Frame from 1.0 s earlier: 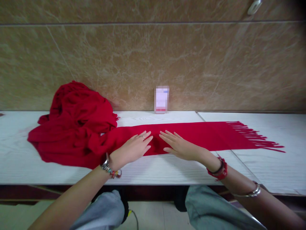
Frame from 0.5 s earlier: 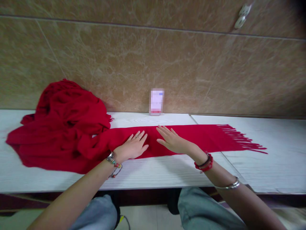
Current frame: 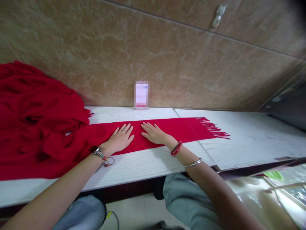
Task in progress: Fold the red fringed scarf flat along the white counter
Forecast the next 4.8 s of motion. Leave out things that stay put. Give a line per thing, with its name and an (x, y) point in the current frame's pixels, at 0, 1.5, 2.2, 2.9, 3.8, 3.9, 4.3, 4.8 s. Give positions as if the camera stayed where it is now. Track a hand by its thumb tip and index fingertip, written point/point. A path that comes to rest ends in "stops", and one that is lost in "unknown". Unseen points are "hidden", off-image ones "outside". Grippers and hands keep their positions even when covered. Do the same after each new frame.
left hand: (133, 136)/(132, 127) (138, 129)/(137, 122) (144, 131)/(142, 122) unknown
right hand: (143, 134)/(141, 126) (184, 124)/(181, 122) (168, 125)/(165, 117) (201, 132)/(195, 127) (134, 139)/(133, 128) (124, 141)/(125, 128) (112, 152)/(114, 136) (117, 151)/(116, 136)

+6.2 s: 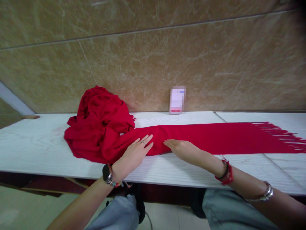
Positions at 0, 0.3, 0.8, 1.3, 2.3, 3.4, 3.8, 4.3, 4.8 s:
red fringed scarf: (160, 139) (161, 140) (204, 139) stops
left hand: (141, 152)/(154, 144) (135, 156)/(153, 149) (149, 158)/(158, 145) (168, 150)/(166, 137) (181, 140)/(177, 130) unknown
right hand: (174, 146)/(163, 144) (176, 150)/(163, 147) (178, 149)/(170, 137) (184, 149)/(178, 137) (223, 140)/(214, 135) (215, 141)/(212, 132) (227, 150)/(218, 144) (225, 148)/(217, 147) (229, 148)/(222, 145)

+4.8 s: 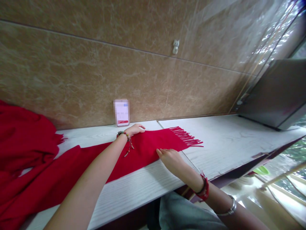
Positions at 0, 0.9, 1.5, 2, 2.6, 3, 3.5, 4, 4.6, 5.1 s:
red fringed scarf: (122, 160) (123, 162) (136, 159) (118, 156) (106, 162) (119, 169) (119, 162) (120, 166) (109, 164) (105, 165)
left hand: (145, 133)/(146, 130) (142, 123)/(143, 120) (154, 120)/(156, 119) (157, 126)/(158, 125) (152, 139)/(153, 134) (147, 139)/(146, 136) (142, 132)/(143, 133) (148, 136)/(148, 136) (153, 155)/(151, 143) (153, 169)/(148, 151)
right hand: (161, 156)/(158, 154) (163, 148)/(156, 141) (175, 143)/(166, 137) (175, 145)/(167, 143) (157, 146)/(155, 137) (167, 138)/(164, 134) (162, 136)/(158, 129) (160, 161)/(155, 147) (159, 146)/(154, 140) (164, 156)/(157, 146)

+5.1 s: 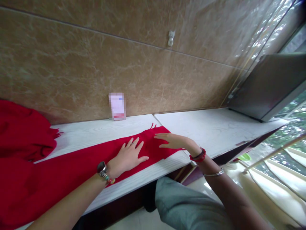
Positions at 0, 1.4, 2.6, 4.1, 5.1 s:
red fringed scarf: (103, 157) (106, 157) (105, 163) stops
left hand: (149, 158)/(144, 143) (133, 165)/(141, 156) (142, 144)/(140, 135) (135, 146)/(132, 137) (106, 157)/(105, 145)
right hand: (159, 147)/(152, 137) (164, 157)/(154, 154) (152, 136)/(150, 130) (142, 142)/(140, 134) (125, 150)/(122, 141)

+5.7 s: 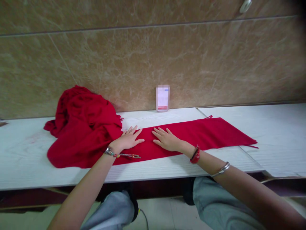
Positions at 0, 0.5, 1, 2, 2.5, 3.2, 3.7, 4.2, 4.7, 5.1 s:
red fringed scarf: (149, 143) (151, 140) (153, 140) (154, 140) (152, 141) (153, 141) (153, 140) (156, 139) (159, 139) (161, 138)
left hand: (142, 140)/(141, 130) (120, 135)/(125, 130) (129, 136)/(133, 128) (125, 135)/(130, 138) (109, 135)/(117, 135) (82, 122)/(91, 119) (70, 117)/(76, 111) unknown
right hand: (154, 141)/(151, 132) (170, 136)/(165, 130) (162, 142)/(157, 132) (162, 144)/(158, 134) (162, 144)/(157, 134) (163, 144)/(158, 134) (163, 145)/(158, 134) (163, 144)/(158, 133) (166, 145)/(161, 133) (174, 139)/(170, 128)

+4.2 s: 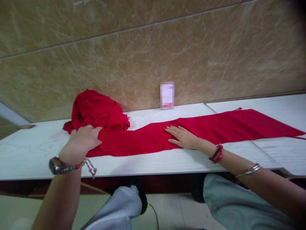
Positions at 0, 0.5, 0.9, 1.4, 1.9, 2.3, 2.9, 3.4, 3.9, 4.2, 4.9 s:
red fringed scarf: (161, 136) (164, 134) (165, 134) (172, 133) (172, 133) (172, 133) (172, 133) (177, 127) (176, 128) (176, 131) (175, 132)
right hand: (169, 141)/(164, 130) (171, 142)/(167, 130) (180, 135)/(176, 125) (180, 136)/(175, 127) (175, 132)/(173, 122) (197, 126)/(193, 121) (186, 134)/(181, 125) (196, 140)/(186, 132) (198, 138)/(196, 140) (201, 141)/(195, 142) (201, 143)/(190, 143)

